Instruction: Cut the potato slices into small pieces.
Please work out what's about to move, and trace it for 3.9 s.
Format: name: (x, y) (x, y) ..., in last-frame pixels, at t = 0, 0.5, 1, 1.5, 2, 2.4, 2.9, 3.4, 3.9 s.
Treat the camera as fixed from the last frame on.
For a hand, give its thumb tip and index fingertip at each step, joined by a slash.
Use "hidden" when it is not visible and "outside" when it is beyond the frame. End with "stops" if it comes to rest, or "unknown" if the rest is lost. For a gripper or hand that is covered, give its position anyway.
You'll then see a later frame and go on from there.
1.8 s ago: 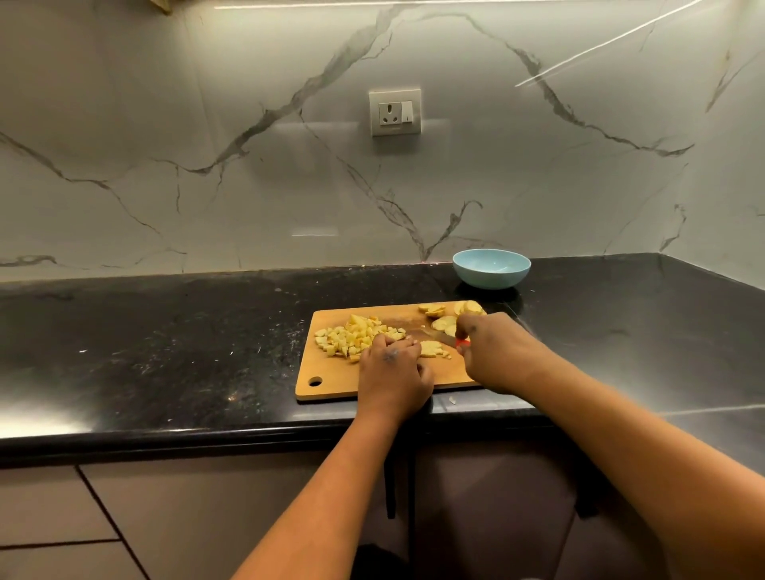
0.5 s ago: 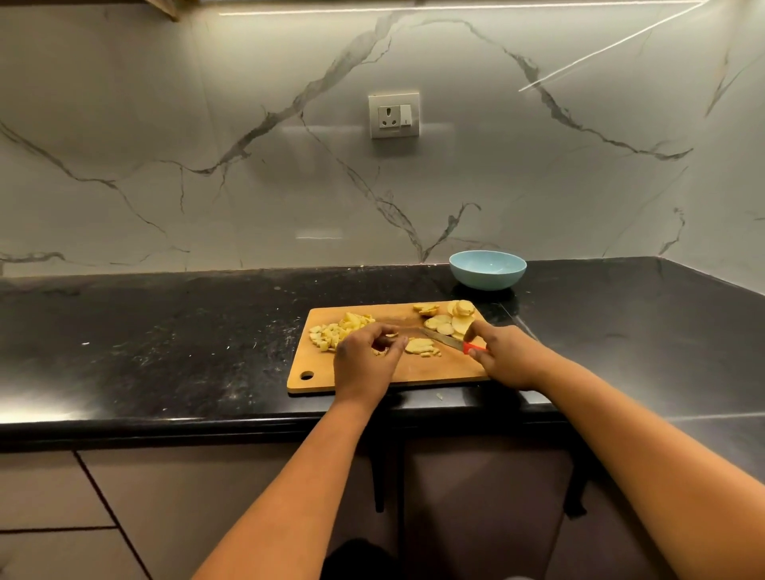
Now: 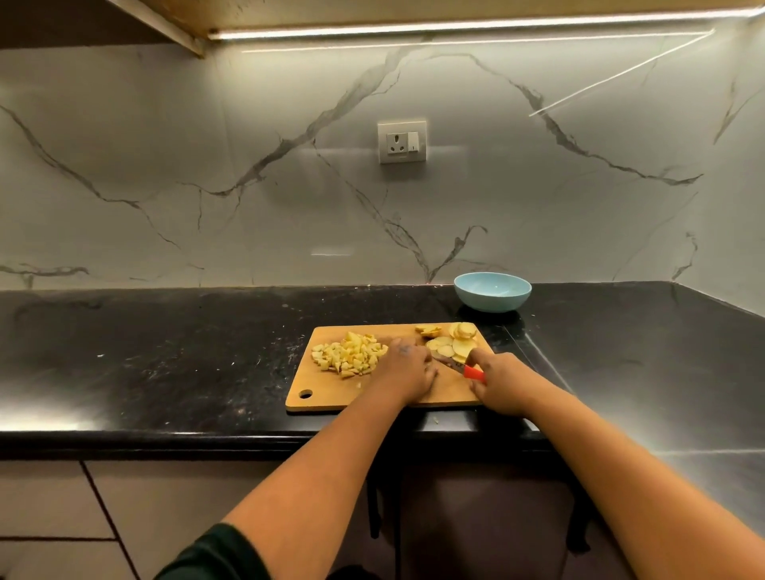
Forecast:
knife with red handle: (463, 368) (463, 368) (462, 367) (466, 365) (464, 339) (480, 331) (496, 317) (483, 337) (471, 330)
left hand: (440, 363)/(428, 354) (427, 366)/(425, 345) (393, 349)/(393, 335) (441, 363)/(439, 353) (386, 328)/(397, 326) (422, 330)/(427, 330) (483, 348)/(445, 311) (448, 338)/(451, 329) (408, 348)/(415, 362)
right hand: (469, 381)/(465, 360) (468, 380)/(463, 359) (469, 379)/(463, 361) (471, 375)/(469, 362) (470, 346)/(471, 356) (486, 333)/(483, 351) (501, 315)/(497, 335) (486, 334)/(488, 351) (477, 332)/(479, 339)

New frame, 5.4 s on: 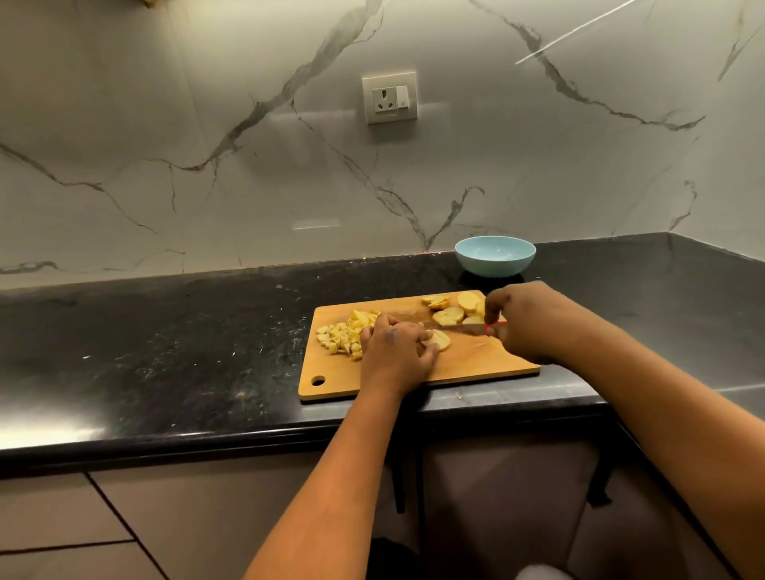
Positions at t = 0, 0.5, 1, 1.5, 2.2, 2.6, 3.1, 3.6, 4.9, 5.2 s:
knife with red handle: (478, 330) (461, 337) (489, 344) (461, 339) (459, 340) (492, 335) (499, 318) (486, 332) (463, 346) (478, 339)
left hand: (435, 339)/(429, 329) (422, 341)/(430, 335) (423, 344)/(428, 335) (424, 345)/(428, 339) (423, 345)/(426, 345) (424, 344)/(423, 339) (445, 328)/(439, 326) (432, 339)/(436, 309) (434, 338)/(432, 336) (435, 340)/(426, 327)
right hand: (493, 331)/(480, 317) (468, 342)/(461, 336) (499, 344)/(487, 333) (476, 354)/(457, 339) (477, 359)/(456, 342) (502, 334)/(494, 324) (512, 322)/(500, 307) (501, 336)/(493, 327) (483, 360)/(464, 341) (497, 347)/(474, 328)

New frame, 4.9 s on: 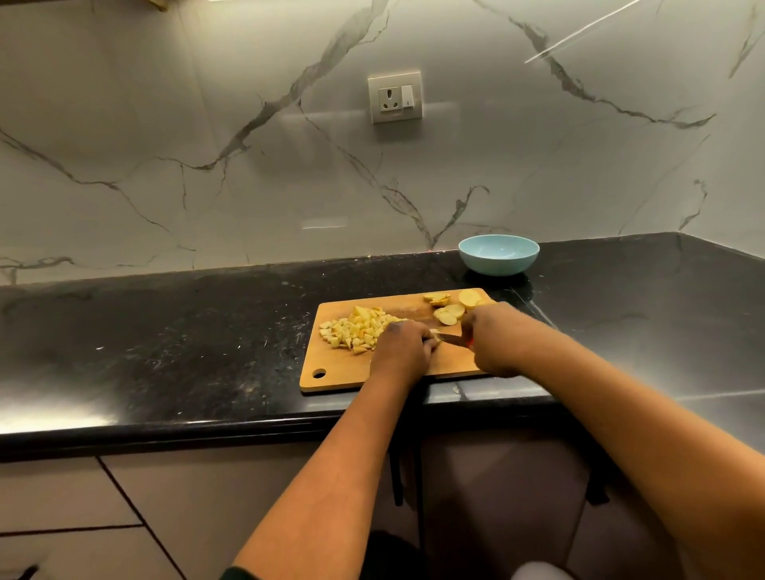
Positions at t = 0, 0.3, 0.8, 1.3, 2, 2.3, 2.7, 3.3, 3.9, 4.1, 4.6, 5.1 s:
knife with red handle: (461, 341) (475, 334) (467, 343) (452, 342) (464, 329) (444, 350) (478, 339) (477, 307) (499, 298) stops
potato slices: hidden hidden hidden hidden hidden hidden hidden hidden (472, 298) (472, 298) (470, 298) (459, 286)
left hand: (434, 334)/(432, 332) (434, 335)/(426, 323) (426, 335)/(425, 332) (417, 343)/(426, 346) (417, 343)/(421, 334) (415, 346)/(423, 351) (415, 349)/(417, 345) (441, 322)/(434, 313) (421, 283)/(405, 290) (432, 303)/(444, 276) (467, 316)/(471, 290) (461, 304)/(459, 272)
right hand: (481, 355)/(462, 336) (494, 342)/(472, 323) (483, 352)/(462, 335) (471, 356)/(451, 339) (480, 343)/(457, 320) (464, 373)/(443, 354) (491, 342)/(477, 330) (489, 315)/(483, 312) (512, 304)/(503, 303) stops

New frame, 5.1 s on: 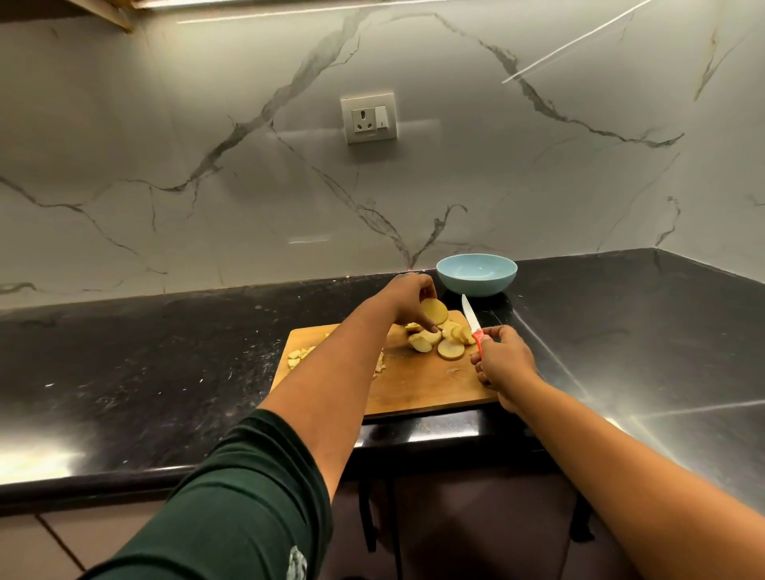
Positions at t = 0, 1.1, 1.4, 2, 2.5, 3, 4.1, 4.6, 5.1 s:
knife with red handle: (475, 326) (473, 327) (473, 327) (453, 332) (452, 338) (453, 354) (431, 372) (436, 366) (435, 385)
potato slices: (433, 312) (437, 326) (427, 315) (406, 361) (423, 355) (420, 358) (409, 373) stops
left hand: (436, 329)/(434, 296) (439, 320)/(434, 310) (425, 313)/(421, 297) (406, 360)/(399, 341) (426, 339)/(426, 333) (421, 343)/(431, 335) (410, 372)/(408, 370) (404, 372)/(404, 359) (397, 373)/(405, 363)
right hand: (483, 333)/(479, 329) (482, 337)/(477, 331) (482, 337)/(476, 331) (458, 341)/(460, 334) (458, 345)/(460, 338) (462, 361)/(459, 351) (451, 390)/(436, 373) (453, 380)/(437, 359) (464, 405)/(446, 368)

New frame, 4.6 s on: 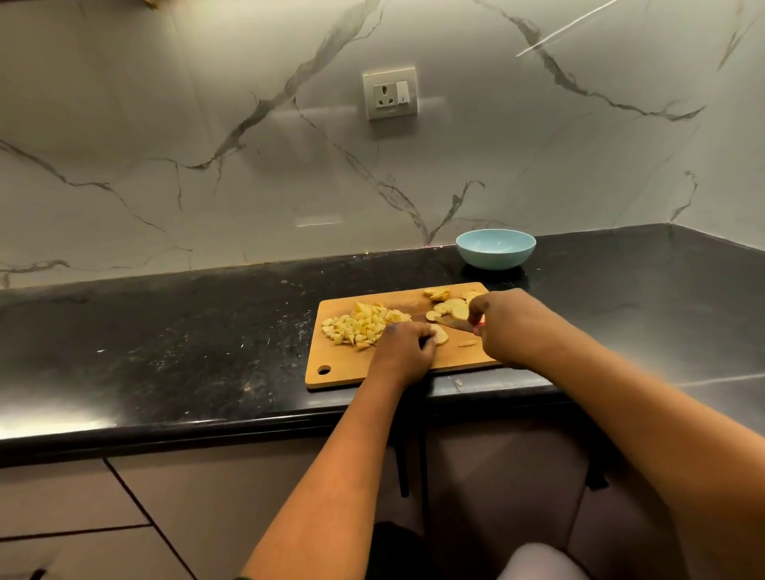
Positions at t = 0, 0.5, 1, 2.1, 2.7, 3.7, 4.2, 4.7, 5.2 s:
knife with red handle: (469, 326) (469, 344) (456, 334) (467, 347) (446, 341) (491, 308) (492, 303) (485, 312) (484, 347)
left hand: (434, 336)/(433, 325) (427, 337)/(433, 329) (423, 338)/(431, 338) (423, 337)/(429, 338) (423, 339)/(429, 343) (453, 330)/(440, 322) (446, 324)/(436, 318) (447, 331)/(444, 330) (439, 328)/(439, 333)
right hand: (485, 339)/(469, 321) (497, 359)/(478, 328) (481, 345)/(457, 333) (491, 361)/(470, 335) (472, 356)/(453, 344) (504, 316)/(491, 301) (502, 308)/(490, 294) (492, 312)/(483, 298) (498, 359)/(495, 354)

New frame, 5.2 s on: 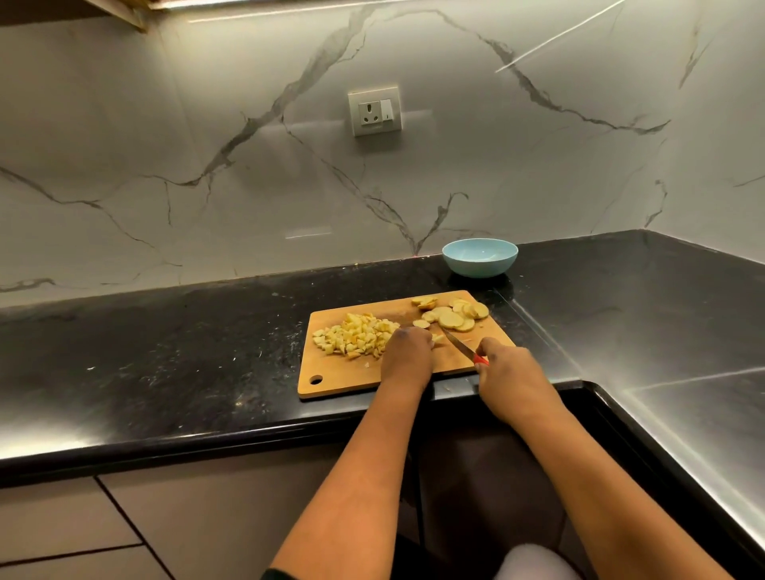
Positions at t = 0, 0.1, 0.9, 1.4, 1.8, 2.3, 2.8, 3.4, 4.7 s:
knife with red handle: (470, 353) (465, 354) (446, 349) (466, 347) (438, 343) (455, 348) (460, 357) (429, 351) (463, 309)
left hand: (427, 335)/(428, 341) (427, 337)/(429, 342) (429, 330)/(428, 329) (427, 336)/(421, 332) (423, 338)/(424, 335) (419, 340)/(419, 337) (416, 342)/(417, 338) (412, 341)/(411, 334) (460, 340)/(448, 332)
right hand: (483, 363)/(480, 358) (478, 366)/(474, 360) (462, 361)/(449, 359) (477, 354)/(471, 347) (455, 360)/(443, 354) (467, 353)/(461, 350) (484, 366)/(467, 349) (449, 363)/(436, 362) (469, 321)/(468, 318)

